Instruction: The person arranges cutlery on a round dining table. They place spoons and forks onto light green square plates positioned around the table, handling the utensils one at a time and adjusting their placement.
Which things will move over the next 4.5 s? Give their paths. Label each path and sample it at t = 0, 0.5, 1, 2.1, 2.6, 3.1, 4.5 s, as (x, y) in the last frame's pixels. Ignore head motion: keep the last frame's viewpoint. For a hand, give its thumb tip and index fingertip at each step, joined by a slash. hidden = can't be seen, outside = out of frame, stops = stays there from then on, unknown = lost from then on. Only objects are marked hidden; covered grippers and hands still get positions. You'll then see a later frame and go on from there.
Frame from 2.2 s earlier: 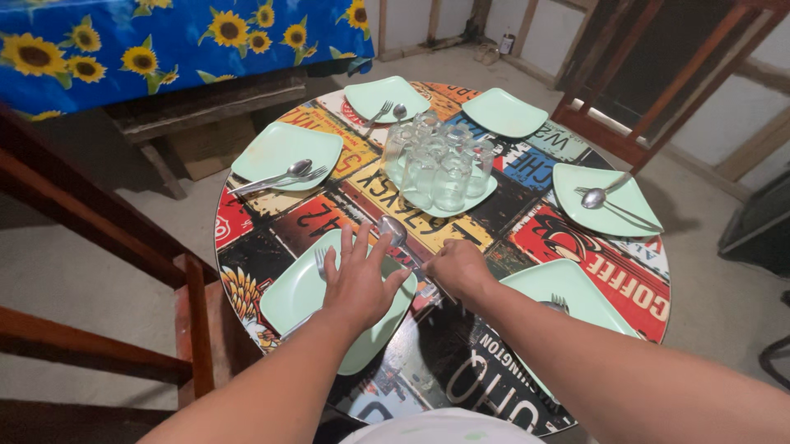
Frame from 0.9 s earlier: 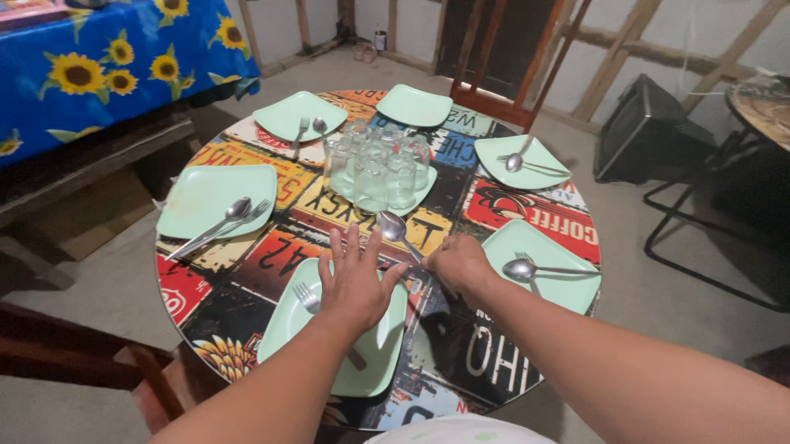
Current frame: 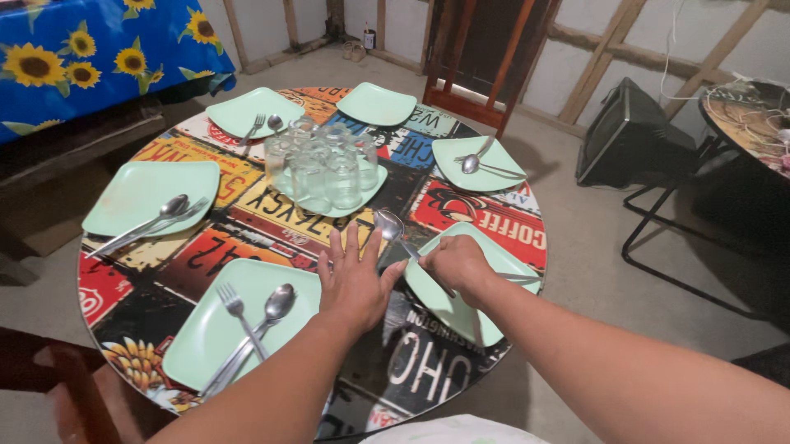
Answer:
metal spoon: (409, 247) (457, 247) (489, 250) (482, 205) (480, 199) (510, 187) (518, 160)
left hand: (401, 263)/(375, 229) (458, 265)/(427, 231) (495, 269)/(458, 237) (478, 217)/(450, 190) (477, 212)/(449, 187) (512, 194)/(479, 173) (511, 165)/(478, 146)
right hand: (423, 261)/(430, 266) (471, 261)/(475, 265) (504, 263)/(504, 266) (493, 218)/(494, 223) (492, 212)/(492, 216) (525, 196)/(525, 203) (529, 170)/(529, 174)

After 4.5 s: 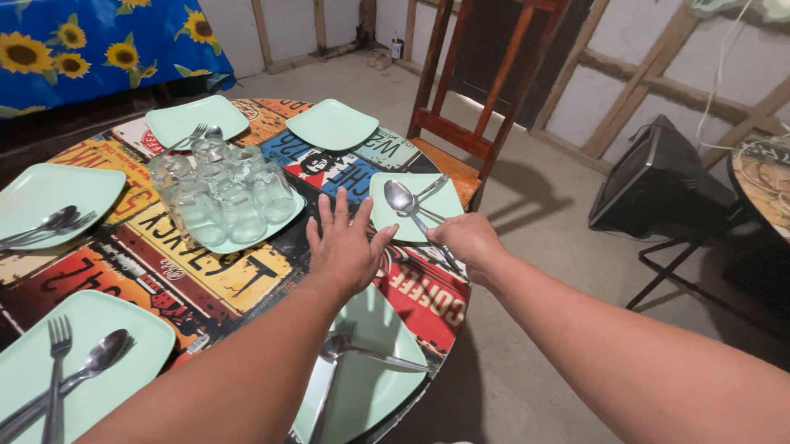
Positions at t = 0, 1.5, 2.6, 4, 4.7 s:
metal spoon: (417, 221) (492, 163) (415, 141) (395, 98) (388, 96)
left hand: (393, 229)/(366, 199) (447, 182)/(407, 166) (386, 165)/(353, 151) (369, 132)/(335, 127) (368, 127)/(336, 123)
right hand: (428, 234)/(429, 239) (461, 183)/(461, 185) (407, 167)/(408, 171) (382, 134)/(385, 137) (378, 129)/(379, 132)

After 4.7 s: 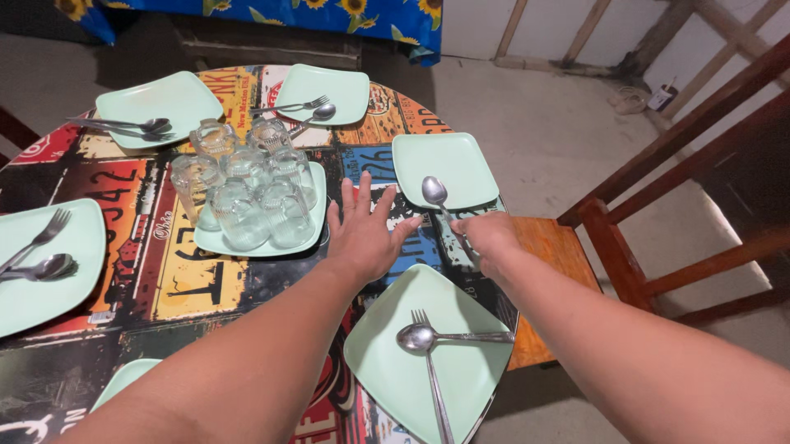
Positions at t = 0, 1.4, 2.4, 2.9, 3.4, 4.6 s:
left hand: (416, 221)/(391, 188) (422, 213)/(397, 187) (415, 224)/(388, 198) (403, 231)/(375, 204) (397, 241)/(364, 208) (311, 286)/(276, 239)
right hand: (453, 222)/(454, 225) (454, 217)/(469, 219) (431, 240)/(453, 238) (430, 223)/(443, 202) (412, 226)/(423, 195) (337, 262)/(355, 218)

